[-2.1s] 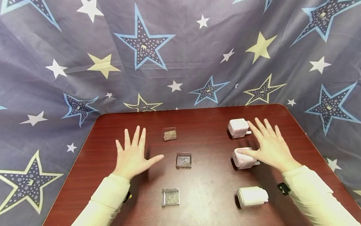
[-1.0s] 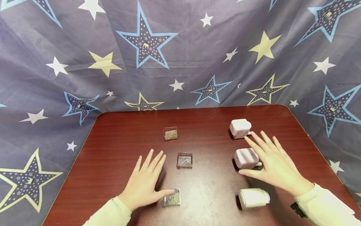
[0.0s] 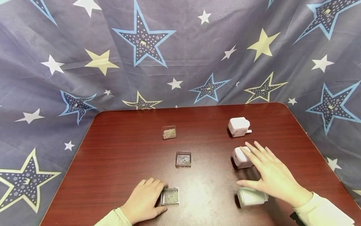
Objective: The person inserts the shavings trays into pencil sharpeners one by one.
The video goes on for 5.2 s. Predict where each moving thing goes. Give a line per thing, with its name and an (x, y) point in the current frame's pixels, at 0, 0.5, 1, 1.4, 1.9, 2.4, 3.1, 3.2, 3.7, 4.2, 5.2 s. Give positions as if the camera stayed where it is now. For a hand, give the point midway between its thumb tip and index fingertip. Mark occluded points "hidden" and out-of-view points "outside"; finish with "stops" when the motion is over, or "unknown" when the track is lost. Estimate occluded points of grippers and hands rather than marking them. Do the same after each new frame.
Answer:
clear greenish shavings tray: (170, 196) (174, 196) (183, 195) (194, 193) (203, 192) (210, 194) (220, 195) (221, 195) (226, 194) (229, 195) (232, 196)
left hand: (162, 195) (166, 196) (174, 194) (185, 191) (193, 190) (201, 191) (211, 194) (212, 194) (215, 193) (219, 195) (226, 198)
right hand: (234, 164) (232, 173) (232, 180) (230, 186) (233, 193) (240, 201) (239, 198) stops

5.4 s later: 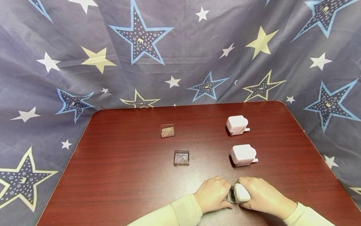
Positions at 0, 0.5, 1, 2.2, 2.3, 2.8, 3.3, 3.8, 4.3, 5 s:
left hand: (225, 197) (227, 198) (229, 198) (233, 192) (233, 191) (233, 190) (229, 188) (225, 183) (216, 172) (186, 159)
right hand: (236, 196) (236, 196) (236, 196) (235, 196) (235, 196) (234, 196) (228, 191) (224, 183) (224, 169) (226, 155)

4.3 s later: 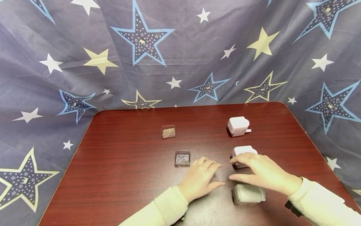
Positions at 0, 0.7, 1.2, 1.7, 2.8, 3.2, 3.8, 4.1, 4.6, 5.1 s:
clear smoky gray shavings tray: (182, 159) (182, 159) (182, 159) (184, 159) (185, 159) (185, 159) (185, 159) (186, 160) (188, 159) (193, 159)
left hand: (218, 173) (188, 160) (177, 157) (175, 158) (176, 159) (176, 159) (176, 160) (177, 160) (179, 159) (185, 160)
right hand: (225, 170) (228, 157) (230, 154) (233, 152) (232, 152) (230, 154) (233, 160) (234, 160) stops

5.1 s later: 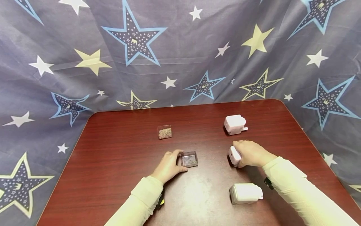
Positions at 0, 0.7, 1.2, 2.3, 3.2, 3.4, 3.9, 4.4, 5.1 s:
clear smoky gray shavings tray: (189, 159) (197, 159) (203, 158) (214, 159) (221, 158) (223, 159) (225, 159) (227, 159) (228, 157)
left hand: (181, 160) (189, 159) (194, 159) (205, 159) (212, 158) (213, 159) (216, 159) (219, 159) (222, 158)

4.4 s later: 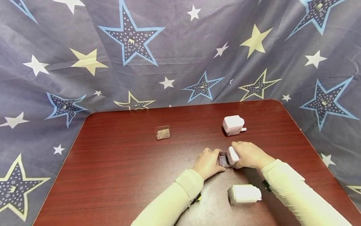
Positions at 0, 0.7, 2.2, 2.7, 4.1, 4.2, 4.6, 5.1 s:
left hand: (218, 160) (221, 159) (223, 158) (221, 152) (168, 126) (166, 127) (158, 131) (156, 132)
right hand: (229, 158) (229, 158) (224, 155) (220, 149) (229, 118) (229, 119) (228, 122) (227, 121)

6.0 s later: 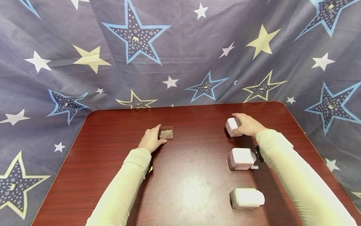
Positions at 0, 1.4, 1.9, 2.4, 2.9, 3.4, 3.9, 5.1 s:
clear tray filled with brown shavings: (166, 133) (173, 134) (176, 134) (182, 133) (185, 134) (189, 134) (193, 133) (203, 133)
left hand: (159, 132) (166, 134) (168, 134) (174, 134) (177, 134) (181, 134) (184, 134) (193, 132)

